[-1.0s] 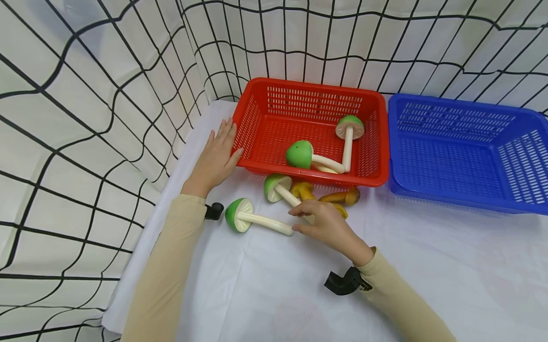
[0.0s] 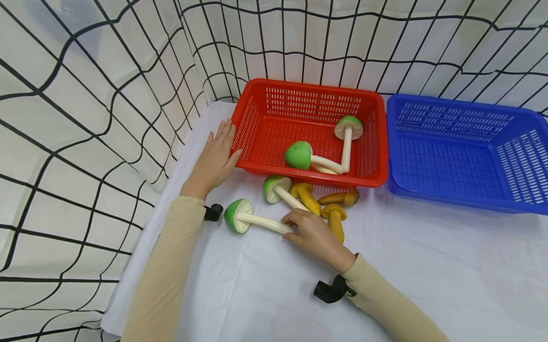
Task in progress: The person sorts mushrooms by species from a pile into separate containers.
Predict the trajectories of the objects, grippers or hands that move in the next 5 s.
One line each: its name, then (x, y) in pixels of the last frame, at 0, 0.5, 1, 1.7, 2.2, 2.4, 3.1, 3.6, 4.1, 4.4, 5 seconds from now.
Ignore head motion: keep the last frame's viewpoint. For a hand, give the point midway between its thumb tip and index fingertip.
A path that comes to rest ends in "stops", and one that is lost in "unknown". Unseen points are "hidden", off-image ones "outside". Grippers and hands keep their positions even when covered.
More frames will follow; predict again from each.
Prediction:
green-capped mushroom with white stem: (253, 219) (253, 219) (253, 219) (252, 219) (253, 221) (252, 221) (254, 216) (258, 211) (261, 202) (268, 190) (286, 161)
right hand: (272, 229) (272, 230) (271, 229) (269, 232) (268, 237) (268, 235) (271, 226) (277, 222) (283, 214) (289, 204) (309, 180)

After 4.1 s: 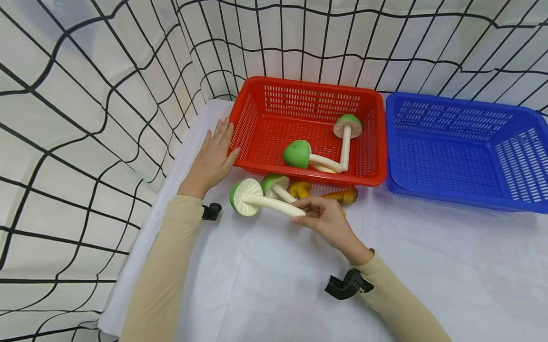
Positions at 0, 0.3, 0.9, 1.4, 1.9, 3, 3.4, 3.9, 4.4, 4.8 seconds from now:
green-capped mushroom with white stem: (259, 201) (266, 189) (285, 160) (307, 143) (317, 129) (321, 134) (326, 144) stops
right hand: (281, 213) (288, 203) (308, 179) (326, 162) (333, 148) (329, 152) (330, 151) (333, 156) (333, 165) (329, 176)

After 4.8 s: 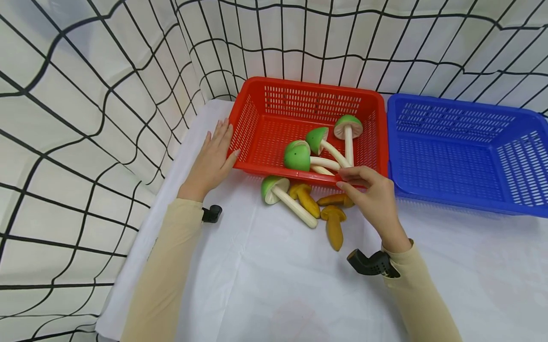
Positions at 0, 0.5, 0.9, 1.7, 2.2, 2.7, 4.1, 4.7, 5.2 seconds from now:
green-capped mushroom with white stem: (284, 198) (284, 198) (284, 198) (284, 197) (281, 202) (275, 210) (270, 214) (276, 199) (296, 168)
right hand: (330, 178) (315, 197) (302, 211) (294, 217) (289, 220) (287, 224) (286, 226) (293, 217) (312, 195)

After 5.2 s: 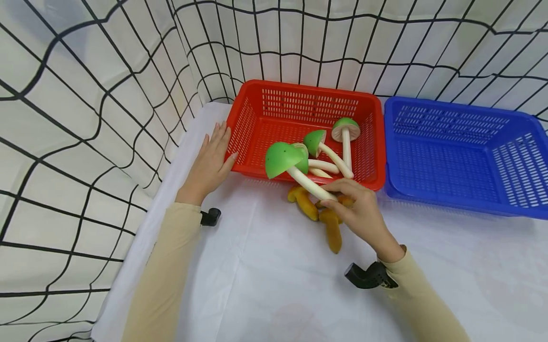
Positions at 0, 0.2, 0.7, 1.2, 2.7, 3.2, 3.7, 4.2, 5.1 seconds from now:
green-capped mushroom with white stem: (295, 171) (306, 157) (318, 136) (315, 134) (315, 145) stops
small yellow mushroom: (303, 202) (303, 202) (303, 202) (303, 202) (303, 202) (303, 202) (303, 202) (303, 202) (313, 213)
left hand: (224, 141) (224, 140) (223, 141) (223, 140) (225, 141) (224, 141) (224, 141) (224, 140) (302, 207)
right hand: (311, 198) (321, 185) (329, 165) (325, 160) (388, 167) (546, 178) outside (547, 176) (545, 176)

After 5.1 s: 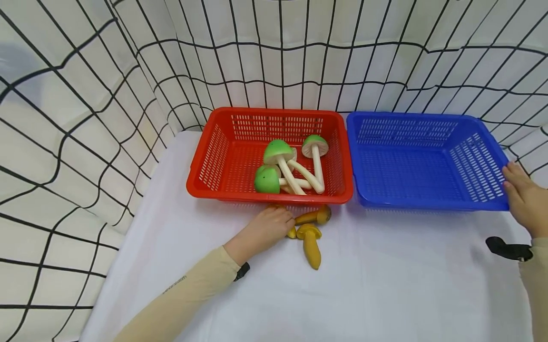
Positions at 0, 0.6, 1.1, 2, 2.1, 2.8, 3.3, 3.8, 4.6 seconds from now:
small yellow mushroom: (289, 229) (302, 227) (309, 222) (328, 219) (336, 214) (352, 198) (362, 185) (381, 174) (387, 174)
left hand: (278, 224) (290, 227) (304, 224) (321, 220) (327, 213) (340, 193) (348, 179) (365, 168) (378, 174)

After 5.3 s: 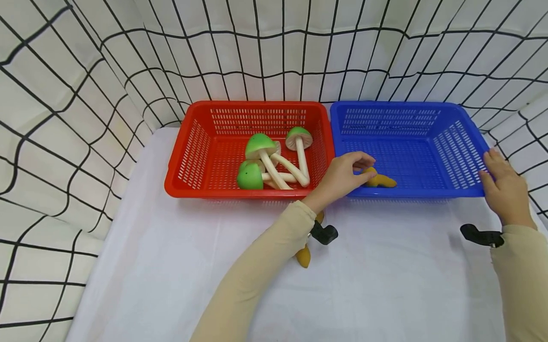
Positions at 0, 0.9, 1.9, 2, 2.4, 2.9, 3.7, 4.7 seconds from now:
small ochre-yellow mushroom: (303, 256) (303, 256) (303, 256) (303, 256) (300, 243) (302, 248) (302, 248) (299, 254)
left hand: (363, 169) (337, 183) (296, 219) (296, 220) (295, 227) (294, 229) (289, 233) (288, 233)

